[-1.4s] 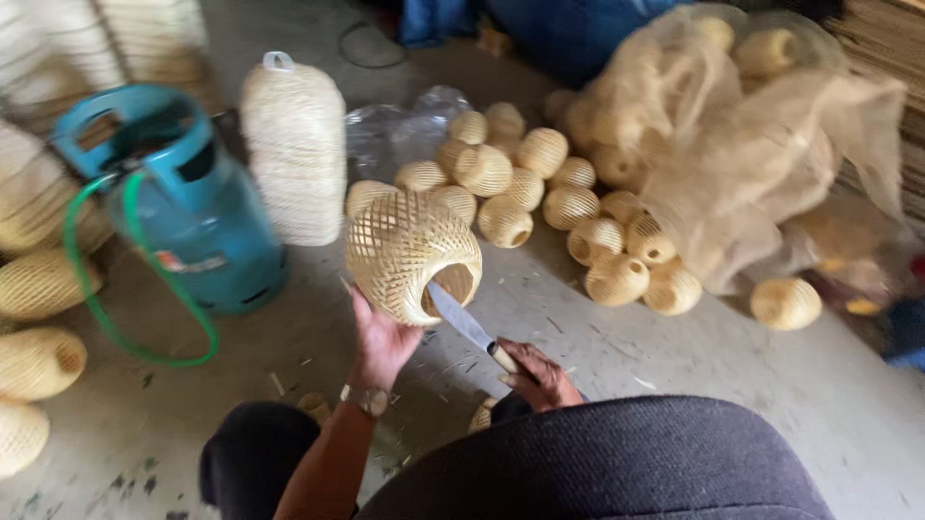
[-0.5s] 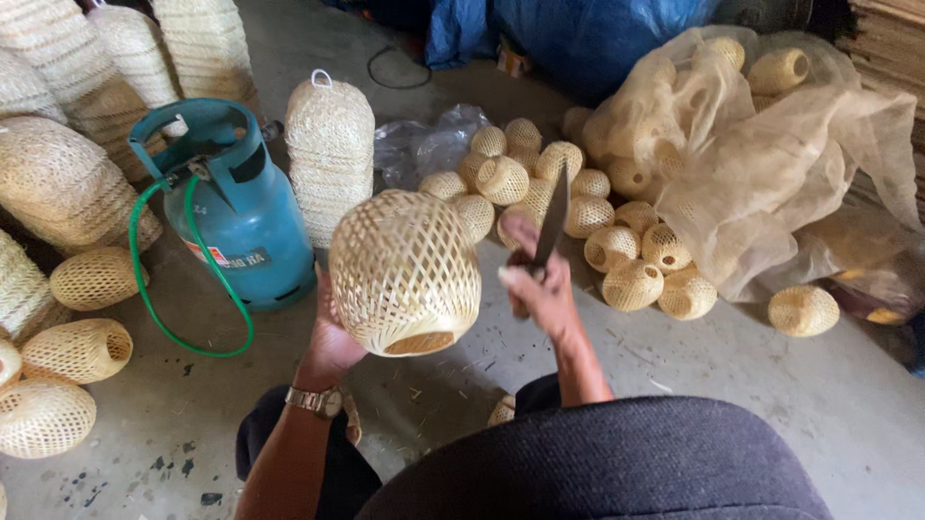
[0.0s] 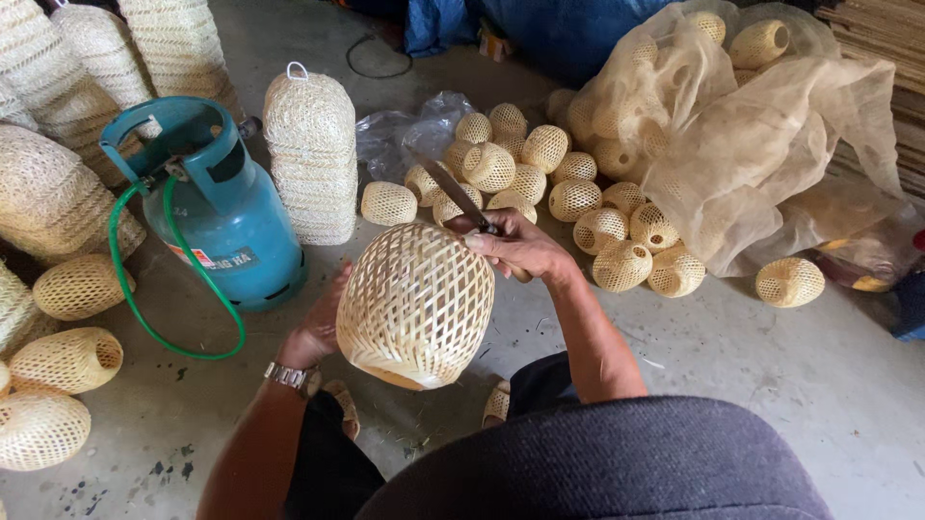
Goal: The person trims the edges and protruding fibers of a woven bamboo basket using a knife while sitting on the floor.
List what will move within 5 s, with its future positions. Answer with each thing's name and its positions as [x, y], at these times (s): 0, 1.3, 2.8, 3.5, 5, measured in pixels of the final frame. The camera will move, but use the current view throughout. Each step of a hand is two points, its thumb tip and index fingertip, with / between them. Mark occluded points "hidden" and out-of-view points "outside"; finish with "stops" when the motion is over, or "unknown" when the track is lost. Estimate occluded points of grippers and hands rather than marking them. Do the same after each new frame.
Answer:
round woven bamboo basket: [415, 305] [475, 247] [410, 230] [390, 233] [380, 243]
knife with wooden handle: [465, 207] [564, 211] [543, 270] [524, 259] [474, 307]
left hand: [365, 309]/[387, 292] [447, 292]/[449, 258] [407, 310]/[403, 274] [403, 313]/[392, 284] [385, 319]/[372, 280]
right hand: [468, 242]/[451, 228] [556, 225]/[535, 211] [486, 292]/[486, 270] [472, 287]/[469, 272] [457, 301]/[457, 272]

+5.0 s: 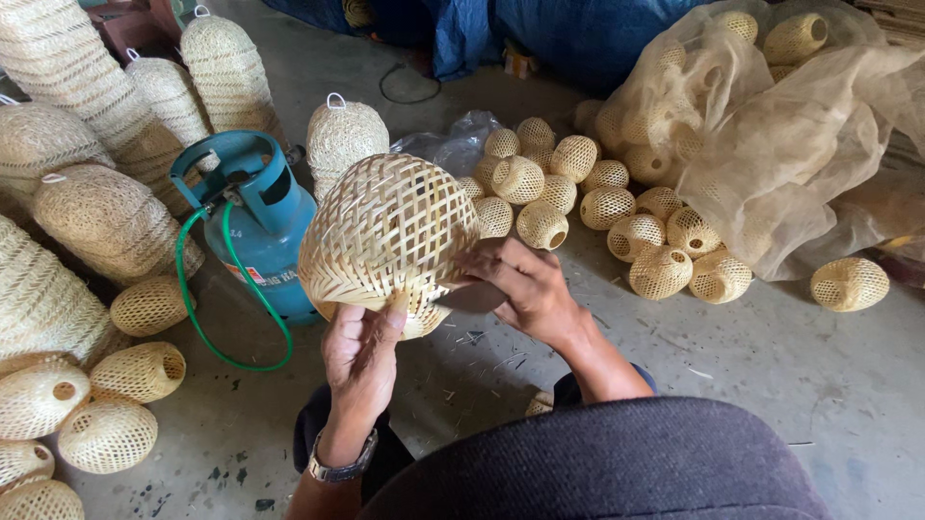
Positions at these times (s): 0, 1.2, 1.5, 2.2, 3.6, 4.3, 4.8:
round woven bamboo basket: [390, 243] [382, 245] [384, 243] [362, 235] [370, 222] [381, 222] [390, 224]
knife with wooden handle: [477, 296] [447, 342] [447, 295] [468, 279] [525, 258] [515, 261] [511, 260]
left hand: [399, 312]/[387, 278] [389, 308]/[384, 286] [377, 303]/[372, 275] [384, 299]/[380, 284] [377, 305]/[370, 270] [370, 305]/[377, 280] [381, 301]/[377, 272]
right hand: [461, 292]/[459, 264] [457, 300]/[447, 281] [449, 277]/[450, 262] [455, 284]/[447, 246] [477, 271]/[470, 250] [460, 284]/[457, 267] [460, 282]/[453, 267]

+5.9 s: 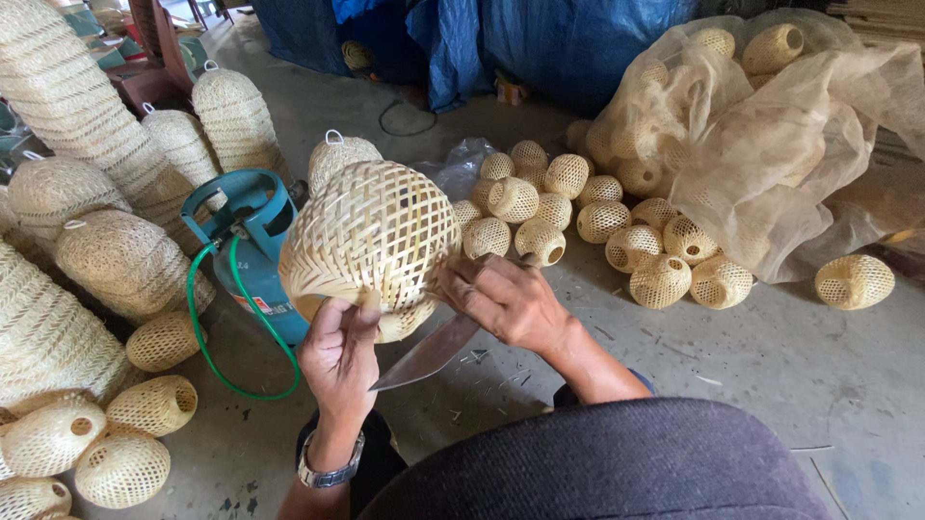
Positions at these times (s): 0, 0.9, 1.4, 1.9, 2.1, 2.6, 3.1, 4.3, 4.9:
round woven bamboo basket: [371, 248] [380, 254] [378, 255] [383, 259] [385, 258] [393, 263] [370, 251] [327, 258] [315, 262]
knife with wooden handle: [451, 334] [442, 349] [438, 358] [445, 359] [447, 356] [447, 365] [450, 336] [480, 286] [480, 303]
left hand: [373, 305]/[374, 305] [384, 314]/[382, 317] [398, 336]/[384, 312] [389, 329]/[388, 322] [392, 329]/[392, 323] [391, 326]/[389, 309] [388, 322]/[384, 310] [397, 340]/[386, 317] [386, 335]/[375, 318]
right hand: [449, 300]/[443, 275] [450, 313]/[443, 283] [450, 318]/[445, 290] [449, 321]/[447, 292] [450, 318]/[449, 292] [452, 323]/[452, 299] [453, 316]/[446, 289] [427, 317]/[433, 325] [421, 321]/[423, 317]

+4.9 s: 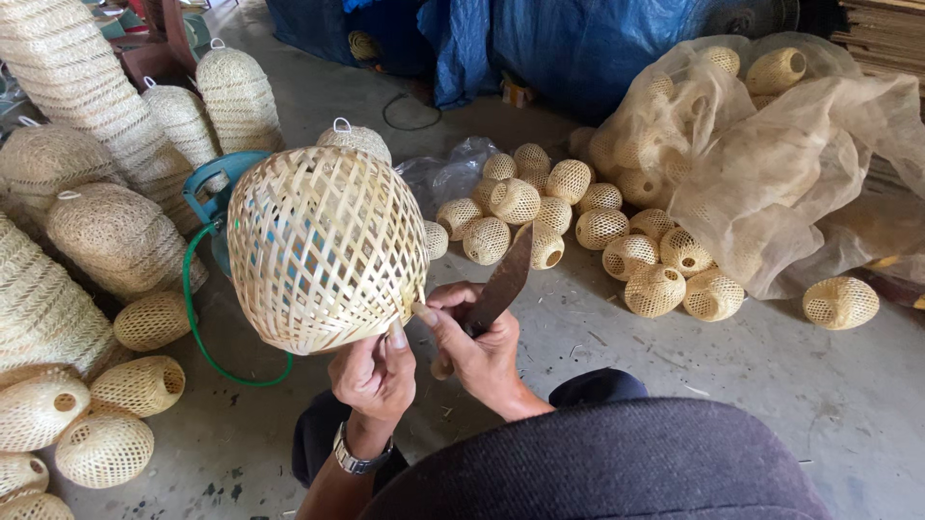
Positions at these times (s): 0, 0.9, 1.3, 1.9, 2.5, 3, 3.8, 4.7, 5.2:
round woven bamboo basket: [327, 248] [323, 249] [322, 252] [326, 254] [317, 257] [331, 252] [359, 247] [377, 244] [388, 259]
knife with wooden handle: [490, 300] [485, 310] [489, 316] [493, 333] [472, 334] [423, 388] [394, 381] [439, 344] [463, 289]
left hand: [394, 326]/[384, 308] [388, 325]/[377, 306] [387, 327]/[377, 309] [395, 331]/[385, 313] [382, 327]/[372, 310] [373, 321]/[378, 309] [385, 325]/[370, 309] [383, 315]/[363, 287] [391, 317]/[369, 279]
right hand: [429, 315]/[432, 310] [416, 317]/[419, 299] [418, 322]/[414, 305] [426, 324]/[426, 309] [418, 332]/[414, 306] [399, 356]/[407, 306] [391, 366]/[397, 298] [427, 348]/[406, 304] [439, 301]/[436, 273]

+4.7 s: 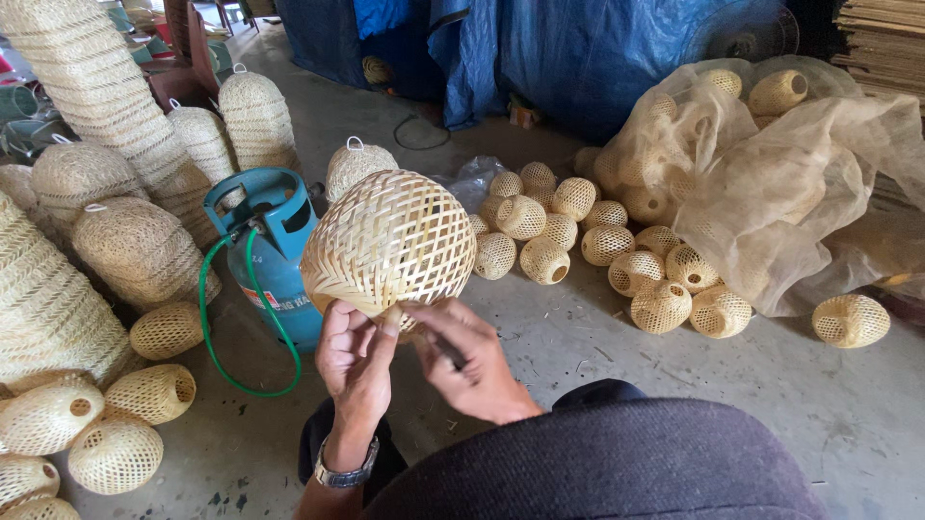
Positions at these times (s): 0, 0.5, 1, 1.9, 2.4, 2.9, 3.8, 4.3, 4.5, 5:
round woven bamboo basket: [389, 253] [399, 267] [403, 265] [406, 260] [404, 260] [410, 256] [409, 260] [399, 258] [397, 258] [393, 252]
knife with wooden handle: [447, 348] [470, 295] [472, 295] [458, 326] [461, 306] [464, 296] [466, 299] [466, 301] [475, 299] [481, 283]
left hand: [394, 320]/[375, 293] [401, 321]/[381, 285] [407, 326]/[383, 288] [405, 322]/[382, 278] [402, 316]/[385, 275] [405, 313]/[384, 268] [398, 317]/[381, 281] [394, 310]/[376, 280] [384, 304]/[374, 280] [402, 306]/[375, 265]
right hand: [435, 352]/[415, 309] [447, 306]/[445, 280] [454, 306]/[441, 282] [450, 311]/[445, 288] [463, 305]/[447, 280] [460, 304]/[445, 284] [445, 315]/[434, 293] [442, 314]/[436, 285] [440, 315]/[435, 284] [445, 304]/[437, 274]

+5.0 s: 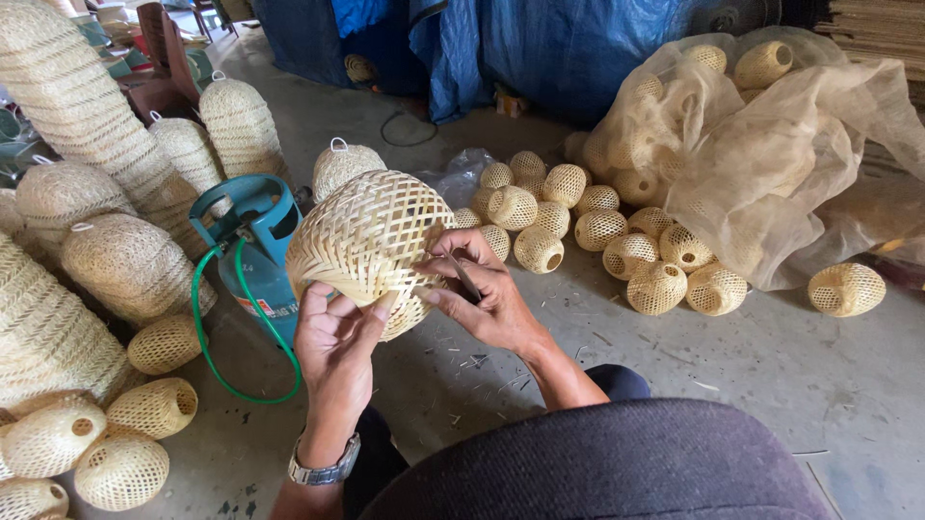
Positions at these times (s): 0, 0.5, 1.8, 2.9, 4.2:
round woven bamboo basket: [373, 253] [385, 259] [392, 261] stops
knife with wooden handle: [464, 279] [416, 349] [453, 297] [475, 286] [529, 278]
left hand: [385, 307]/[355, 267] [372, 303]/[358, 280] [373, 294]/[362, 281] [352, 296]/[346, 279] [350, 295]/[340, 275]
right hand: [429, 302]/[420, 272] [416, 334]/[406, 293] [418, 320]/[429, 292] [434, 318]/[439, 283] [475, 288]/[477, 269]

